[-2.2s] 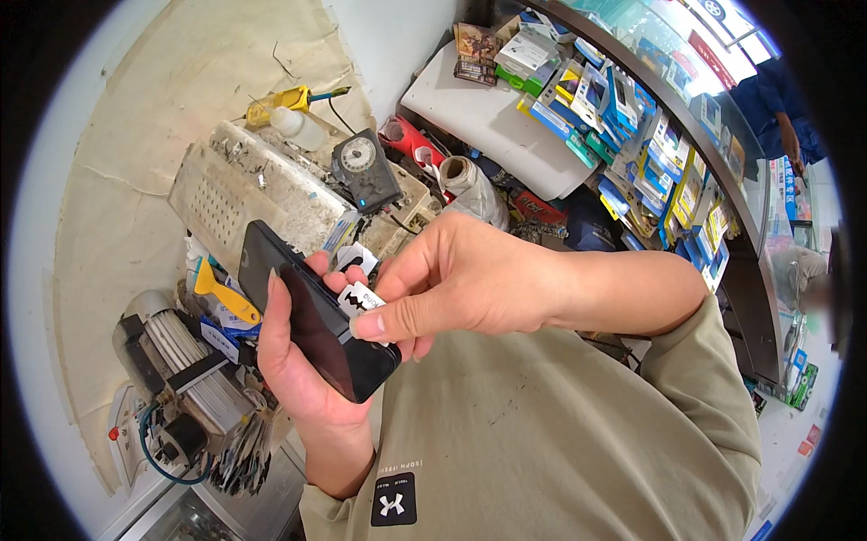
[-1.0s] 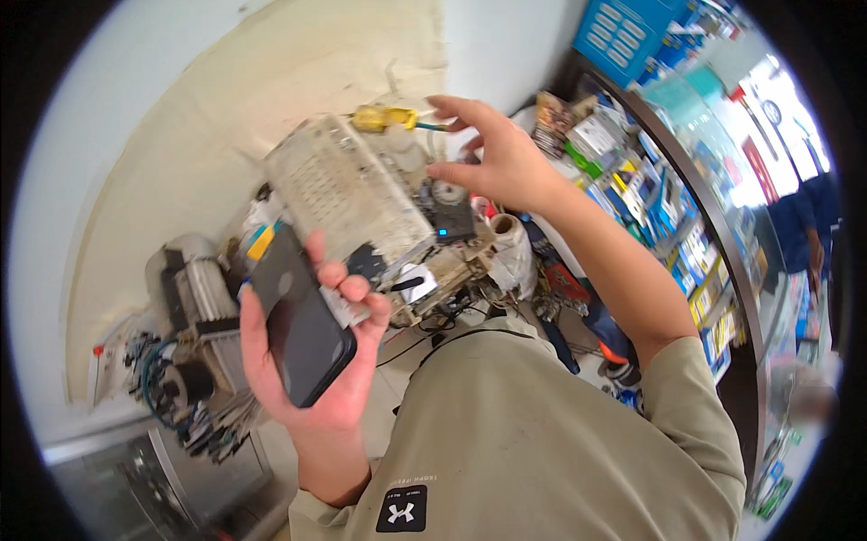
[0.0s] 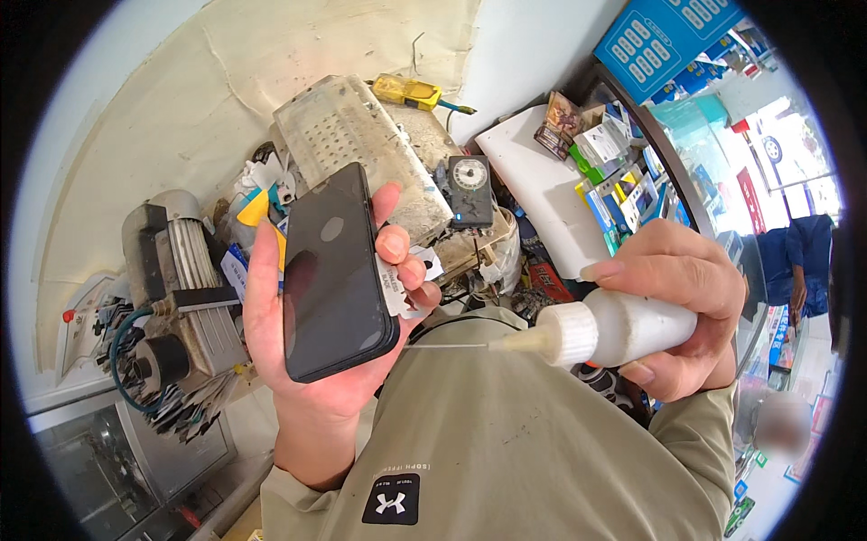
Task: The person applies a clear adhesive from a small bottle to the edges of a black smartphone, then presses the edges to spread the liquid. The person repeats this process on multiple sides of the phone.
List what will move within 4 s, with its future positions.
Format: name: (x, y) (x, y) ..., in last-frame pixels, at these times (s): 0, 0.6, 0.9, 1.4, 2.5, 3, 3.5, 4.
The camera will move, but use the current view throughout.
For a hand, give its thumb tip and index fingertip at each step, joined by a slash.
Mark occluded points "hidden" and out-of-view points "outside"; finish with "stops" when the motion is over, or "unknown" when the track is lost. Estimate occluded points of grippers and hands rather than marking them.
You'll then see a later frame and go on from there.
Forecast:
black smartphone: (336, 276) (346, 277) (344, 285) (352, 286) (368, 290) (380, 290) (382, 297) (316, 309)
small white needle-tip bottle: (616, 329) (612, 339) (610, 344) (616, 361) (624, 368) (597, 373) (530, 400) (445, 95)
double-edge razor blade: (393, 288) (406, 295) (408, 302) (414, 304) (441, 314) (456, 313) (460, 324) hidden
left hand: (279, 219)/(397, 185) (295, 213)/(414, 186) (297, 218)/(418, 194) (300, 219)/(425, 197) (298, 218)/(426, 199) (295, 223)/(419, 199) (294, 236)/(403, 209) (243, 291)/(313, 233)
right hand: (630, 400)/(601, 283) (619, 409)/(592, 296) (617, 414)/(593, 299) (625, 429)/(597, 316) (634, 422)/(607, 318) (613, 425)/(582, 323) (567, 439)/(515, 345) (436, 126)/(450, 89)

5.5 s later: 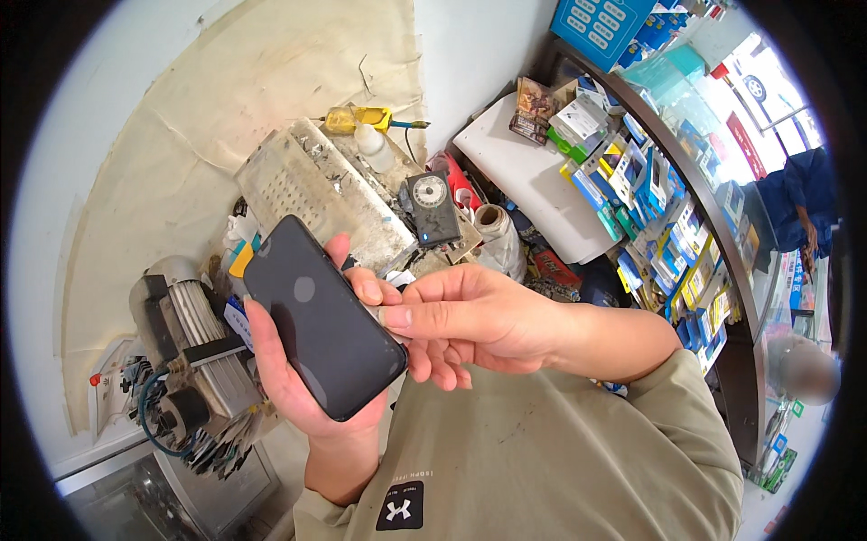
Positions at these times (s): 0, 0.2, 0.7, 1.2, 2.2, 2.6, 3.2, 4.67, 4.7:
black smartphone: (322, 318) (321, 321) (327, 325) (329, 330) (327, 335) (303, 348) (469, 404) (414, 382) (414, 382)
double-edge razor blade: (383, 321) (380, 322) (385, 327) (386, 332) (384, 338) (439, 297) (449, 375) hidden hidden
left hand: (245, 302)/(335, 235) (246, 305)/(334, 238) (249, 309)/(339, 245) (248, 315)/(341, 247) (248, 322)/(339, 255) (237, 390)/(284, 266) (370, 400)/(487, 353) (282, 392)/(409, 316) (280, 393)/(410, 317)
right hand: (391, 308)/(404, 346) (389, 312)/(402, 347) (393, 317)/(410, 354) (396, 324)/(408, 358) (393, 330)/(412, 364) (439, 313)/(428, 328) (468, 392)/(476, 383) (482, 355)/(483, 335) (483, 357)/(483, 335)

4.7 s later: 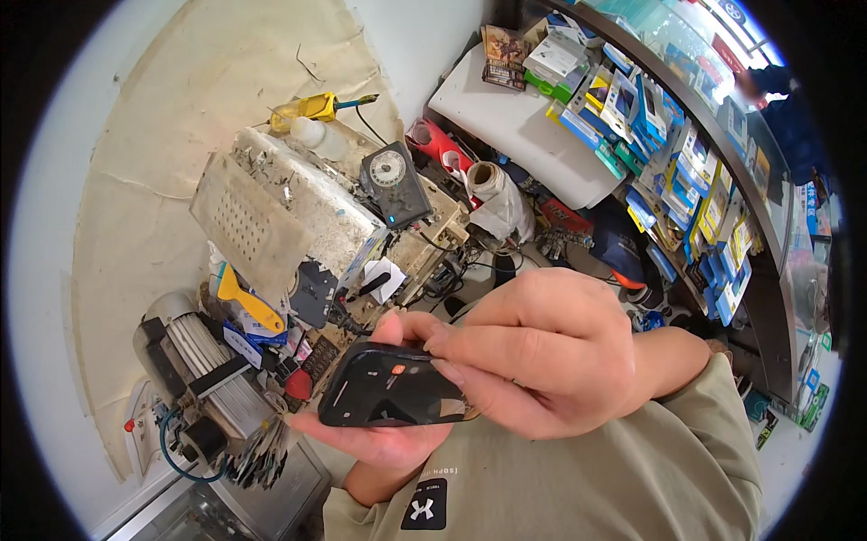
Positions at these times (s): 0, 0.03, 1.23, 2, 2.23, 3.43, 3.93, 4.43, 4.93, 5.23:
black smartphone: (396, 387) (395, 388) (380, 392) (386, 391) (386, 393) (419, 356) (419, 363) (407, 382) (417, 374) (430, 371)
double-edge razor blade: hidden hidden hidden (403, 366) (400, 369) (418, 306) (414, 312) (416, 346) (421, 326) (422, 307)
left hand: (268, 416)/(376, 317) (266, 418)/(377, 318) (264, 450)/(359, 311) (278, 469)/(396, 318) (273, 462)/(399, 323) (312, 365)/(395, 282) (320, 365)/(395, 291) (298, 397)/(379, 311) (302, 378)/(398, 293) (315, 346)/(413, 281)
right hand: (455, 357)/(444, 338) (455, 359)/(444, 339) (462, 355)/(439, 336) (450, 358)/(429, 344) (445, 361)/(428, 346) (439, 315)/(444, 312) (438, 322)/(445, 322) (436, 352)/(446, 349) (447, 342)/(439, 327) (440, 327)/(457, 333)

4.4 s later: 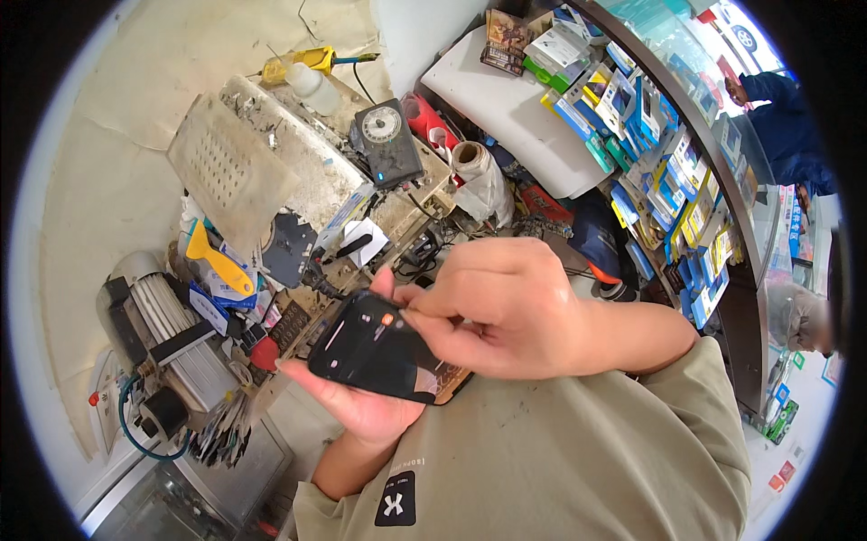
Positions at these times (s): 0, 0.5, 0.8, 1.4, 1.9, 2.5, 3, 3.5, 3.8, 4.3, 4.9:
black smartphone: (386, 352) (398, 344) (410, 341) (392, 343) (404, 350) (414, 361) (413, 371) (404, 383) (403, 391) (393, 361) (368, 367)
double-edge razor blade: (401, 310) (411, 285) (417, 264) (417, 286) (420, 293) hidden hidden hidden hidden hidden hidden
left hand: (265, 365)/(361, 270) (270, 343)/(383, 253) (286, 309)/(398, 242) (267, 360)/(376, 252) (273, 368)/(395, 265) (279, 390)/(388, 289) (278, 401)/(411, 306) (281, 393)/(425, 337) (279, 400)/(428, 354) (291, 367)/(386, 292) (361, 399)/(348, 332)
right hand: (422, 319)/(434, 315) (436, 306)/(429, 289) (429, 289)/(447, 298) (434, 296)/(451, 298) (445, 308)/(461, 306) (446, 337)/(436, 308) (451, 356)/(442, 336) (464, 382)/(452, 369) (466, 396)/(448, 383) (440, 369)/(442, 358) (406, 381)/(403, 367)

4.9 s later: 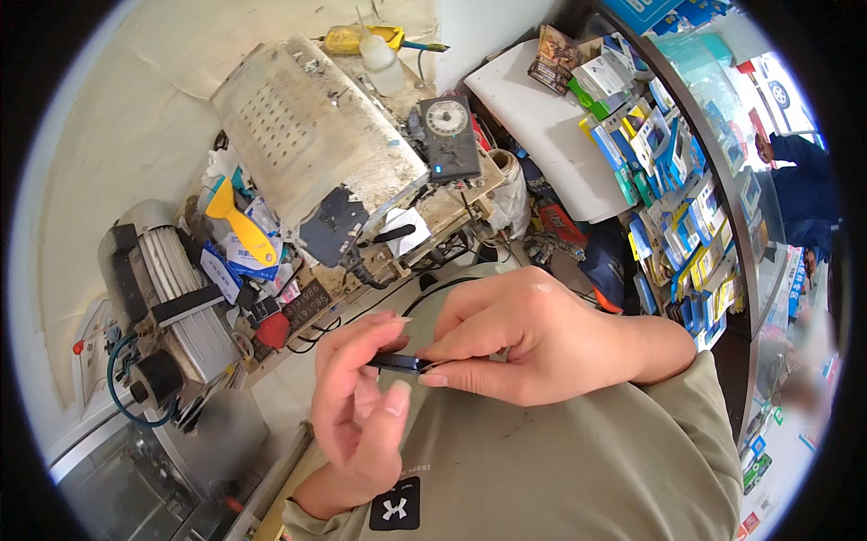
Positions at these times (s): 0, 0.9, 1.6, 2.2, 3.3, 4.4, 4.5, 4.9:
black smartphone: (404, 364) (366, 369) (366, 373) (373, 373) (370, 378) (387, 347) stops
left hand: (391, 397)/(386, 325) (347, 390)/(364, 338) (340, 389)/(365, 345) (313, 375)/(352, 338) (322, 374)/(346, 314) (338, 341)/(371, 290) (341, 340)/(372, 289) (338, 332)/(369, 288)
right hand: (442, 383)/(441, 368) (414, 392)/(403, 371) (406, 394)/(397, 386) (434, 385)/(426, 378) (388, 351)/(336, 326) (418, 356)/(380, 342) stops

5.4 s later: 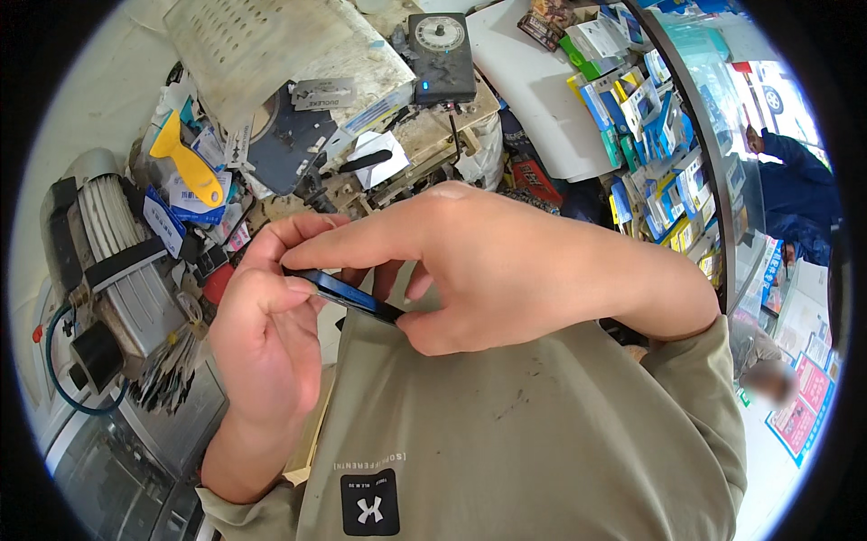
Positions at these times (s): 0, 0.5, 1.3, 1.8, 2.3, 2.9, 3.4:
black smartphone: (358, 298) (332, 289) (366, 303) (357, 307) (367, 305) (375, 308) (385, 310)
left hand: (276, 282)/(322, 219) (291, 290)/(333, 220) (307, 286)/(337, 221) (311, 301)/(338, 223) (323, 295)/(340, 220) (332, 295)/(348, 226) (343, 292)/(353, 221)
right hand: (414, 316)/(340, 287) (371, 311)/(335, 289) (411, 317)/(341, 299) (407, 320)/(354, 302) (406, 318)/(334, 296) (412, 325)/(357, 297) (422, 323)/(360, 296)

